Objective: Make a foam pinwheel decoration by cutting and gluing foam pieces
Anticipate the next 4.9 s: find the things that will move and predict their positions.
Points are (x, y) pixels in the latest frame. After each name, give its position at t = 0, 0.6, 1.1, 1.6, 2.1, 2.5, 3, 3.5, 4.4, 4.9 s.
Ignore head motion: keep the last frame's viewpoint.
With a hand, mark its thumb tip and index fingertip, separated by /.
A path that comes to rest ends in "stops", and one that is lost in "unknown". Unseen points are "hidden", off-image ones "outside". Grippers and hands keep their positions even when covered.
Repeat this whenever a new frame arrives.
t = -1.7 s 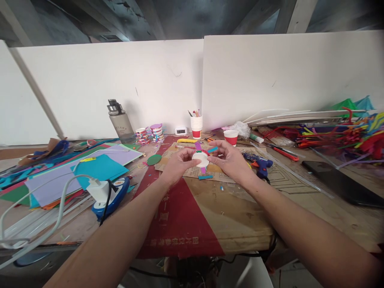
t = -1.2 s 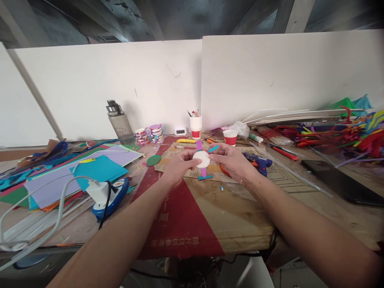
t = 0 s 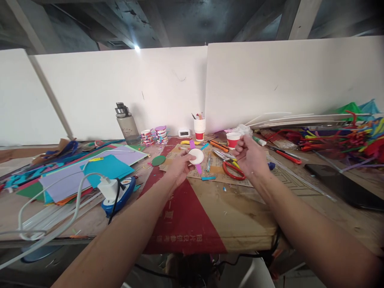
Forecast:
cut paper cup base with purple and blue foam blades: (196, 157) (195, 156) (202, 159) (205, 161) (205, 162) (205, 161) (206, 163) (197, 155) (188, 150) (187, 150)
blue hot glue gun: (270, 166) (270, 166) (270, 166) (270, 166) (270, 166) (270, 166) (270, 166) (270, 166) (270, 166) (273, 151)
left hand: (198, 158)/(193, 154) (197, 156)/(194, 149) (205, 160)/(201, 151) (207, 162)/(204, 153) (207, 163)/(205, 153) (208, 163)/(204, 154) (209, 164)/(205, 154) (201, 153)/(195, 149) (191, 148)/(185, 141) (190, 147)/(185, 145)
right hand: (243, 130)/(243, 141) (221, 144)/(224, 152) (213, 154)/(217, 146) (213, 155)/(217, 147) (213, 155)/(217, 148) (214, 154)/(217, 147) (214, 154)/(219, 147) (213, 153)/(216, 150) (231, 149)/(233, 145) unknown

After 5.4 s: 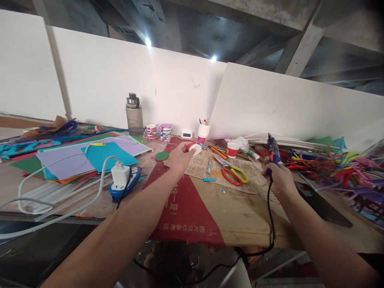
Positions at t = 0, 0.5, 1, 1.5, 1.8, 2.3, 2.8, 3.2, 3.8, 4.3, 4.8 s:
blue hot glue gun: (274, 154) (243, 148) (237, 153) (234, 155) (233, 155) (232, 156) (231, 157) (231, 157) (259, 156) (259, 171) (263, 174)
left hand: (197, 150)/(194, 145) (191, 150)/(196, 147) (190, 151)/(197, 151) (190, 152)/(198, 152) (190, 153)/(198, 152) (189, 153)/(198, 153) (194, 152)/(201, 155) (191, 153)/(199, 155) (191, 152)/(194, 147) (193, 153)/(195, 147) (197, 155)/(197, 149)
right hand: (265, 163)/(265, 162) (230, 160)/(234, 154) (228, 165)/(227, 151) (227, 166)/(226, 155) (227, 167)/(225, 156) (226, 168)/(225, 153) (227, 168)/(225, 152) (226, 169)/(224, 154) (253, 160)/(252, 163) (257, 167)/(263, 170) (210, 180)/(209, 182)

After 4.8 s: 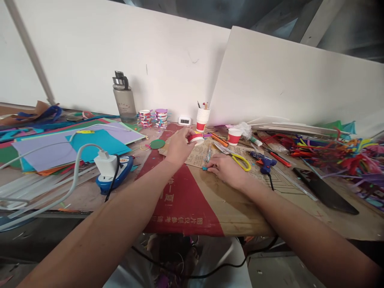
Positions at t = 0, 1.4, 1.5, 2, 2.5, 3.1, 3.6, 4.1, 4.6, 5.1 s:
cut paper cup base with purple and blue foam blades: (196, 139) (198, 143) (199, 143) (200, 144) (206, 150) (208, 154) (208, 155) (209, 151) stops
blue foam strip: (205, 168) (211, 159) (212, 155) (220, 151) (217, 148) (215, 151) (215, 151) (214, 139) (208, 136) (207, 138)
left hand: (194, 142)/(194, 136) (197, 146)/(197, 141) (197, 146)/(197, 141) (197, 147)/(199, 143) (198, 149)/(206, 150) (202, 152)/(211, 156) (201, 152)/(209, 155) (211, 153)/(210, 141) (216, 151)/(212, 144) (210, 140)/(204, 139)
right hand: (208, 169)/(207, 171) (210, 160)/(210, 160) (211, 159)/(213, 157) (219, 150)/(222, 154) (223, 150)/(223, 153) (218, 154)/(215, 157) (217, 157)/(212, 157) (219, 152)/(222, 138) (214, 152)/(218, 142) (216, 152)/(220, 143)

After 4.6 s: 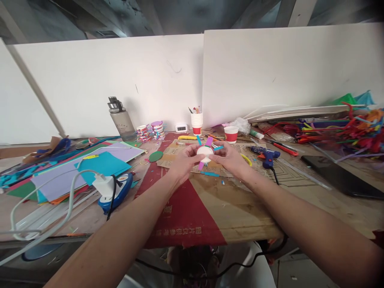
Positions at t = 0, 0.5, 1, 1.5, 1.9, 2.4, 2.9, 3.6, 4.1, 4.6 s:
blue foam strip: (199, 141) (198, 143) (198, 145) (198, 146) (195, 143) (193, 147) (193, 147) (197, 149) stops
left hand: (208, 155)/(205, 148) (201, 145)/(197, 144) (206, 151)/(198, 143) (206, 151)/(199, 147) (201, 144)/(198, 147) (202, 147)/(197, 151) (202, 147)/(196, 151) (210, 155)/(204, 148) (203, 148)/(199, 154) (204, 150)/(200, 151)

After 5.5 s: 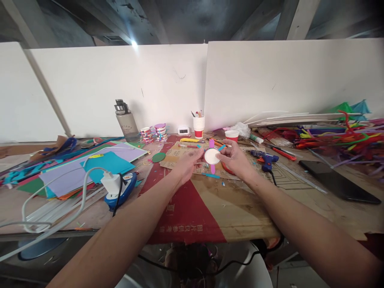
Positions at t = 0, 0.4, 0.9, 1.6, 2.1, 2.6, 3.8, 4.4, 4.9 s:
cut paper cup base with purple and blue foam blades: (212, 156) (200, 151) (191, 147) (190, 147) (193, 149) (190, 146) (184, 146) stops
blue hot glue gun: (266, 159) (266, 159) (262, 157) (270, 133) (234, 133) (237, 135) (237, 138) (234, 140) (233, 142)
blue foam strip: (200, 147) (189, 144) (180, 141) (180, 146) (182, 150) (175, 145) (167, 137) (168, 139) (171, 139)
left hand: (206, 149)/(206, 154) (202, 151)/(197, 150) (193, 147)/(188, 147) (189, 146)/(189, 144) (191, 149)/(192, 147) (190, 146)/(187, 144) (185, 147)/(181, 142) stops
right hand: (215, 154)/(221, 142) (225, 143)/(228, 140) (258, 159)/(270, 155) (258, 145)/(263, 143) (227, 148)/(228, 137) (228, 148)/(226, 136) (228, 150)/(229, 148) (226, 153)/(223, 143) (226, 154)/(223, 142)

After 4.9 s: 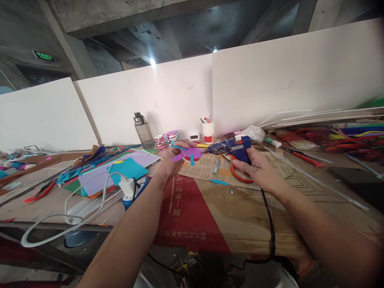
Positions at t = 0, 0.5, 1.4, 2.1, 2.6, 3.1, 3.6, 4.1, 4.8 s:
cut paper cup base with purple and blue foam blades: (191, 154) (191, 154) (192, 145) (195, 147) (197, 152) (198, 163) (199, 163) (200, 161) (204, 149)
blue hot glue gun: (237, 148) (238, 148) (287, 156) (288, 164) stops
blue foam strip: (177, 146) (177, 146) (185, 139) (185, 144) (186, 148) (186, 153) (186, 153) (187, 155) (193, 148)
blue foam strip: hidden hidden hidden (217, 180) (216, 166) (217, 156) (206, 155) (206, 156) (219, 153)
left hand: (189, 151)/(187, 148) (190, 153)/(187, 148) (193, 148)/(188, 147) (195, 150)/(191, 150) (198, 155)/(194, 152) (196, 162)/(194, 156) (198, 164)/(196, 156) (201, 164)/(200, 155) (203, 154)/(200, 154)
right hand: (232, 160)/(229, 148) (234, 160)/(230, 150) (283, 161)/(287, 163) (219, 184)/(221, 183) (217, 168)/(219, 171) (220, 154)/(215, 155) (215, 159)/(208, 158) (214, 161)/(208, 160) (218, 156)/(219, 146)

